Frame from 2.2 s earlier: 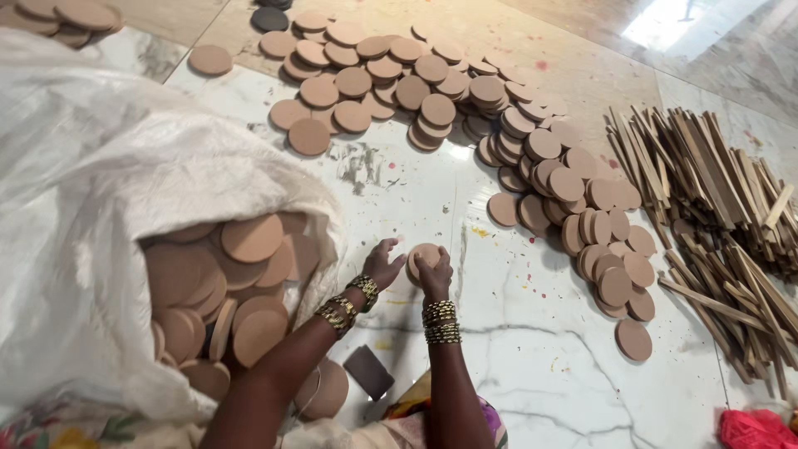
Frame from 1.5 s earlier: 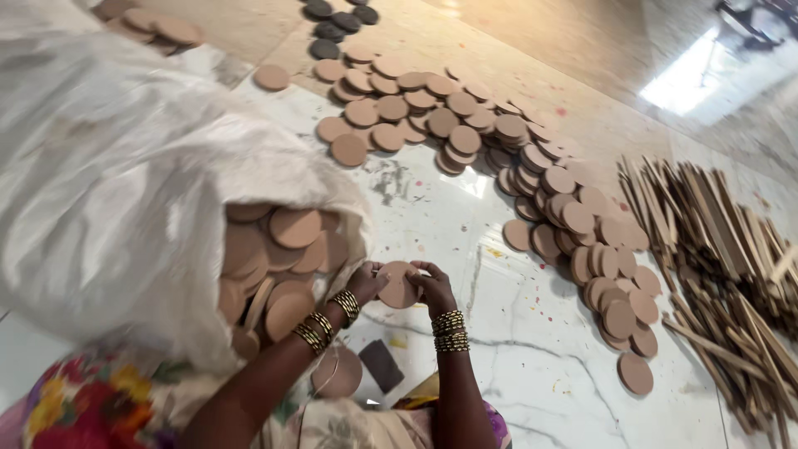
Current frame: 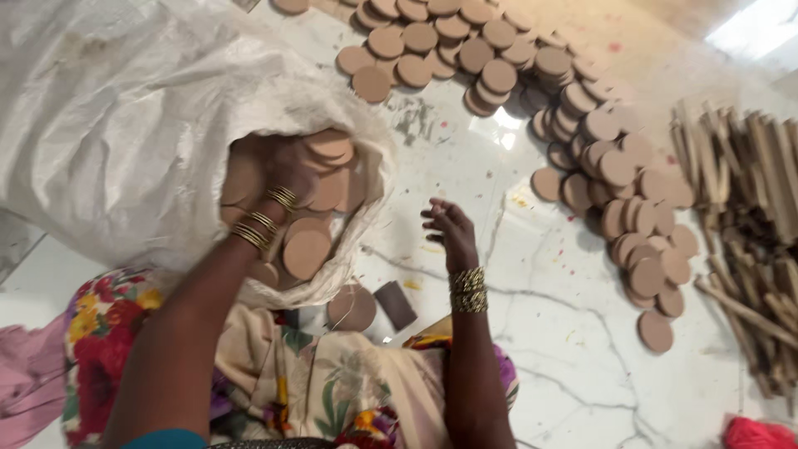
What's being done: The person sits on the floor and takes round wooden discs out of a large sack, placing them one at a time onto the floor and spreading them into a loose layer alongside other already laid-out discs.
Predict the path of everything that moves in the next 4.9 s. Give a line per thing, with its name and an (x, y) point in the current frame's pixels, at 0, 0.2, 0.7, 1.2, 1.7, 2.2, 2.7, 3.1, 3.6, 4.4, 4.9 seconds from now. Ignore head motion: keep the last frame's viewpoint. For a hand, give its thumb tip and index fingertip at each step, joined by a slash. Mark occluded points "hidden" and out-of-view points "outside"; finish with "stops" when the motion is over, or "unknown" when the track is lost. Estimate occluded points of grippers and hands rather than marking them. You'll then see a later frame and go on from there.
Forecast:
large white woven sack: (187, 150) (189, 151) (172, 155) (189, 153) (208, 146) (228, 158) (237, 155) (227, 143) (234, 157) (238, 145) (251, 148)
round wooden disc: hidden hidden hidden hidden hidden hidden hidden hidden (483, 202) (413, 260) (413, 260)
small wooden disc with hole: hidden hidden hidden hidden hidden hidden hidden hidden (520, 222) (451, 269) (451, 269)
darker wooden disc: hidden hidden hidden hidden hidden hidden hidden hidden (523, 147) (488, 148) (488, 148)
left hand: (329, 169)/(303, 130) (379, 223)/(368, 184) (290, 188)/(297, 183) (359, 213)/(347, 189) (382, 265)/(383, 234) (382, 241)/(376, 232) (383, 240)/(372, 228) (374, 249)/(364, 235) (377, 246)/(368, 233) stops
right hand: (436, 209)/(432, 203) (427, 213)/(423, 209) (427, 214)/(424, 208) (417, 221)/(417, 214) (398, 236)/(406, 225) (441, 213)/(444, 202) (582, 190)/(610, 190) (586, 171)/(618, 169) (563, 224)/(585, 214) (565, 216)/(578, 206) (618, 264)/(634, 268)

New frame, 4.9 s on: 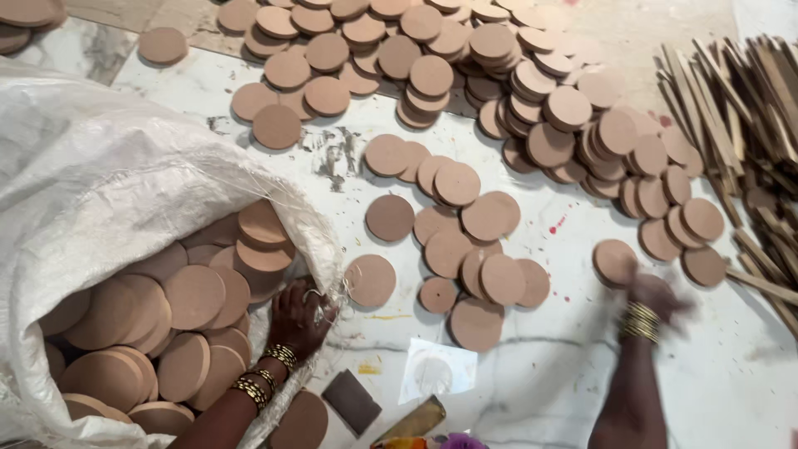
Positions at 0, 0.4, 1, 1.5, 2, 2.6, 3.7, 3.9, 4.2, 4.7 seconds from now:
large white woven sack: (137, 249) (134, 258) (91, 255) outside outside outside stops
handful of wooden discs: (451, 182) (451, 182) (399, 177) (390, 186) (387, 278) hidden hidden hidden hidden hidden
round wooden disc: (369, 281) (369, 281) (369, 281) (369, 281) (369, 281) (369, 281) (348, 303) (341, 315) (299, 302) hidden
round wooden disc: hidden hidden hidden hidden hidden (418, 274) (394, 279) (360, 306) (293, 307) hidden
small stack of wooden discs: hidden hidden hidden hidden (466, 351) (466, 351) (466, 351) (466, 351) (466, 351) (458, 315)
left hand: (334, 309)/(319, 299) (335, 313)/(319, 303) (332, 312)/(321, 298) (336, 306)/(327, 290) (354, 363)/(354, 342) (321, 340)/(320, 321) (334, 301)/(321, 289) (323, 298)/(330, 287) (280, 295)/(280, 283) (199, 277)/(201, 264)
right hand: (637, 260)/(659, 258) (528, 218)/(557, 222) (400, 199)/(427, 171) (381, 191)/(407, 179) (380, 284)/(387, 271) (422, 290)/(432, 281) (408, 270)/(419, 265) (383, 294)/(387, 282) (384, 286)/(387, 269) (431, 287)/(481, 281)

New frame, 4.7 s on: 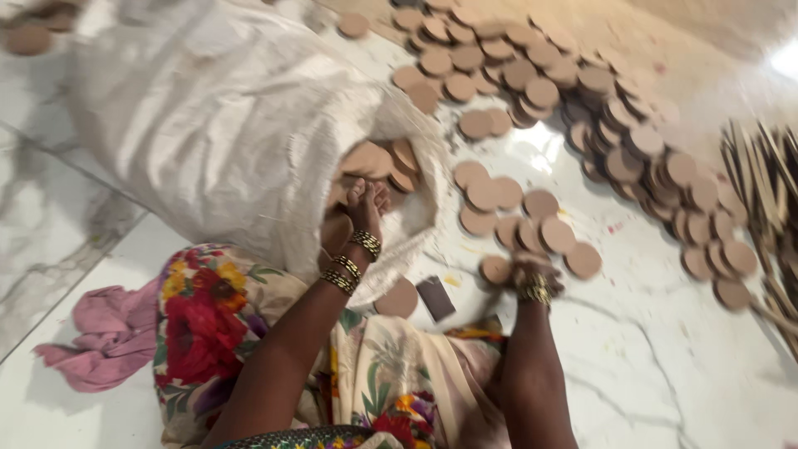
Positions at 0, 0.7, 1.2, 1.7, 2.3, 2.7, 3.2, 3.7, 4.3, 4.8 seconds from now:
large white woven sack: (256, 143) (256, 143) (256, 143) (256, 143) (280, 150) (286, 134) stops
small wooden disc with hole: (496, 269) (463, 272) (456, 262) hidden hidden hidden hidden hidden hidden hidden
small stack of wooden discs: (531, 268) (490, 252) (490, 235) (406, 206) hidden hidden hidden hidden hidden hidden
small stack of wooden discs: hidden hidden hidden hidden hidden (582, 262) (554, 243) (517, 256) (488, 250) (439, 265)
left hand: (369, 178)/(365, 174) (474, 278)/(458, 249) (466, 263)/(454, 241) (403, 198)/(395, 191) (351, 196)/(329, 165) (443, 255)/(451, 231) (458, 280)/(458, 246) (455, 266)/(452, 245) (447, 248)/(449, 247) (443, 254)/(437, 249)
right hand: (509, 248)/(547, 257) (478, 250)/(507, 250) (494, 223)/(510, 218) (482, 221)/(478, 215) (525, 222)/(524, 219) (559, 237)/(582, 244) (535, 240)/(564, 232) (502, 256)/(525, 237) (472, 264)/(484, 251) (473, 226)/(516, 203)

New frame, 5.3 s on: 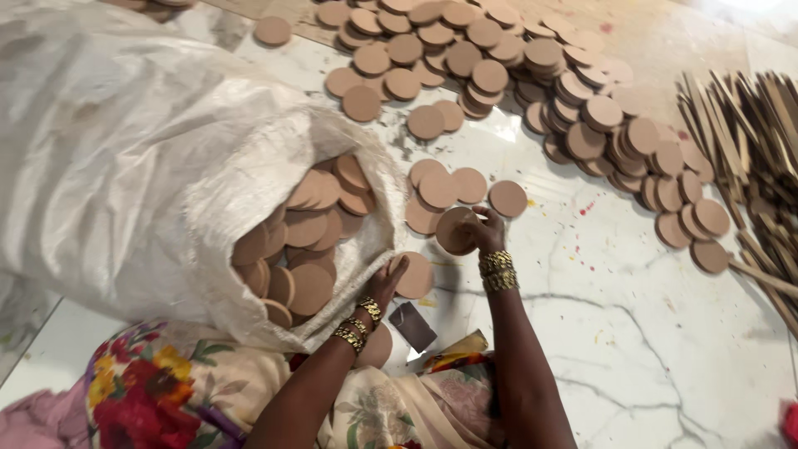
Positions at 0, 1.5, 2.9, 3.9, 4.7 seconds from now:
large white woven sack: (199, 175) (199, 175) (192, 182) (172, 172) (172, 172)
round wooden disc: (506, 198) (506, 198) (509, 199) (458, 259) (425, 294)
darker wooden disc: hidden hidden (416, 259) (416, 259) (390, 293)
round wooden disc: hidden hidden (462, 253) (462, 253) (442, 312)
pair of wooden discs: hidden hidden (449, 210) (411, 252) (411, 252)
left hand: (406, 259)/(403, 258) (368, 242)/(364, 220) (383, 251)/(372, 227) (383, 252)/(382, 236) (401, 341)/(395, 269)
right hand: (460, 221)/(470, 206) (446, 227)/(445, 221) (463, 213)/(483, 202) (450, 256)/(472, 236) (431, 311)/(439, 273)

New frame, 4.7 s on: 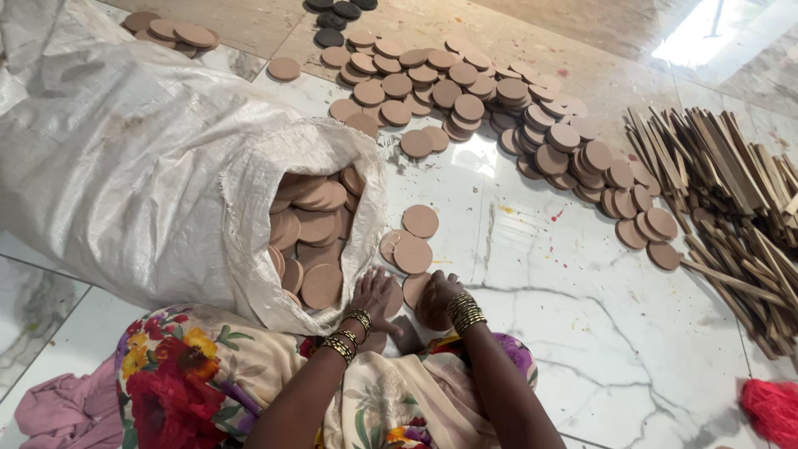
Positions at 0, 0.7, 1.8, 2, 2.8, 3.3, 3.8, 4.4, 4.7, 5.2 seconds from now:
dark rectangular sanding block: (405, 334) (405, 334) (405, 334) (405, 334) (404, 309) (442, 296) stops
round wooden disc: (420, 292) (421, 294) (366, 242) hidden hidden hidden hidden hidden hidden hidden
round wooden disc: (435, 313) (424, 300) (365, 245) hidden hidden hidden hidden hidden hidden hidden
pair of wooden discs: (408, 252) (408, 252) (408, 252) (408, 252) (408, 252) (413, 253) (417, 258) (443, 256) (451, 252) (420, 250)
round wooden disc: (420, 221) (420, 221) (420, 221) (420, 221) (420, 221) (420, 221) (420, 221) (423, 224) (417, 241) (417, 240)
left hand: (399, 337)/(393, 272) (399, 314)/(387, 282) (349, 245)/(333, 231) (297, 207)/(275, 190) (367, 260)/(371, 227) (414, 268)/(393, 223) (426, 264)/(416, 254) (433, 239)/(423, 198) (429, 232)/(414, 217) (426, 228)/(415, 228)
right hand: (426, 310)/(432, 277) (411, 295)/(428, 271) (441, 247)/(439, 242) (439, 249)/(436, 247) (402, 316)/(399, 286) (431, 259)/(442, 250) (418, 253)/(420, 253) (448, 253)/(457, 241) (451, 244)/(463, 234) (435, 232)/(429, 220)

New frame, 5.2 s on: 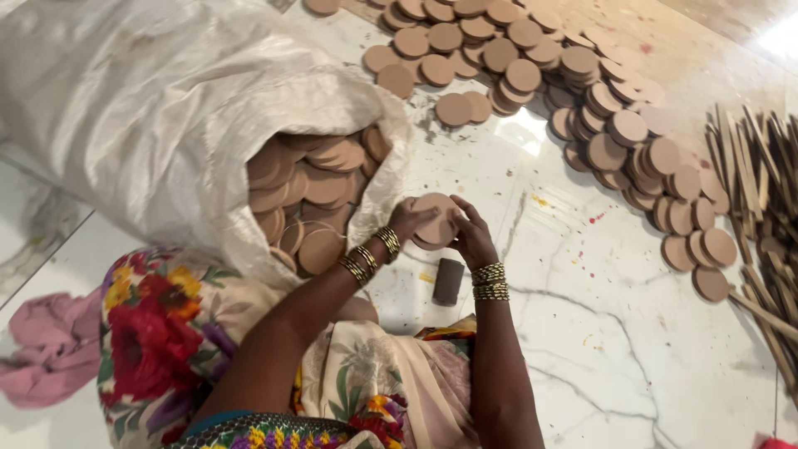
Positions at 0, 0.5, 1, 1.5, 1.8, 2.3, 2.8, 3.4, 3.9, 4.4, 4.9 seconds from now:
large white woven sack: (206, 131) (206, 131) (206, 131) (202, 107) (208, 109) (197, 97) (190, 106) (229, 130) (229, 146) (211, 144) (208, 128)
pair of wooden discs: (434, 228) (275, 106) hidden hidden hidden hidden hidden hidden hidden hidden hidden
round wooden disc: (433, 217) (273, 99) hidden hidden hidden hidden hidden hidden hidden hidden hidden
pair of wooden discs: (463, 109) (463, 109) (463, 109) (463, 109) (463, 109) (463, 109) (463, 109) (463, 109) (463, 109) (457, 116) (456, 178)
left hand: (445, 206)/(433, 203) (266, 97)/(272, 111) (334, 165)/(308, 124) (283, 162)/(271, 139) (290, 203)/(271, 176) (136, 130)/(116, 116) (107, 103)/(98, 88) (395, 259)/(398, 226) (389, 263)/(389, 225) (399, 272)/(397, 222) (401, 269)/(400, 221)
right hand: (455, 212)/(451, 197) (469, 208)/(466, 201) (447, 215)/(450, 210) (416, 233)/(420, 231) (346, 236)/(361, 239) (300, 157)/(308, 176) (281, 203)/(296, 236) (357, 294)/(369, 291) (448, 213)/(457, 209) (439, 106)/(470, 91) (440, 172)/(451, 151)

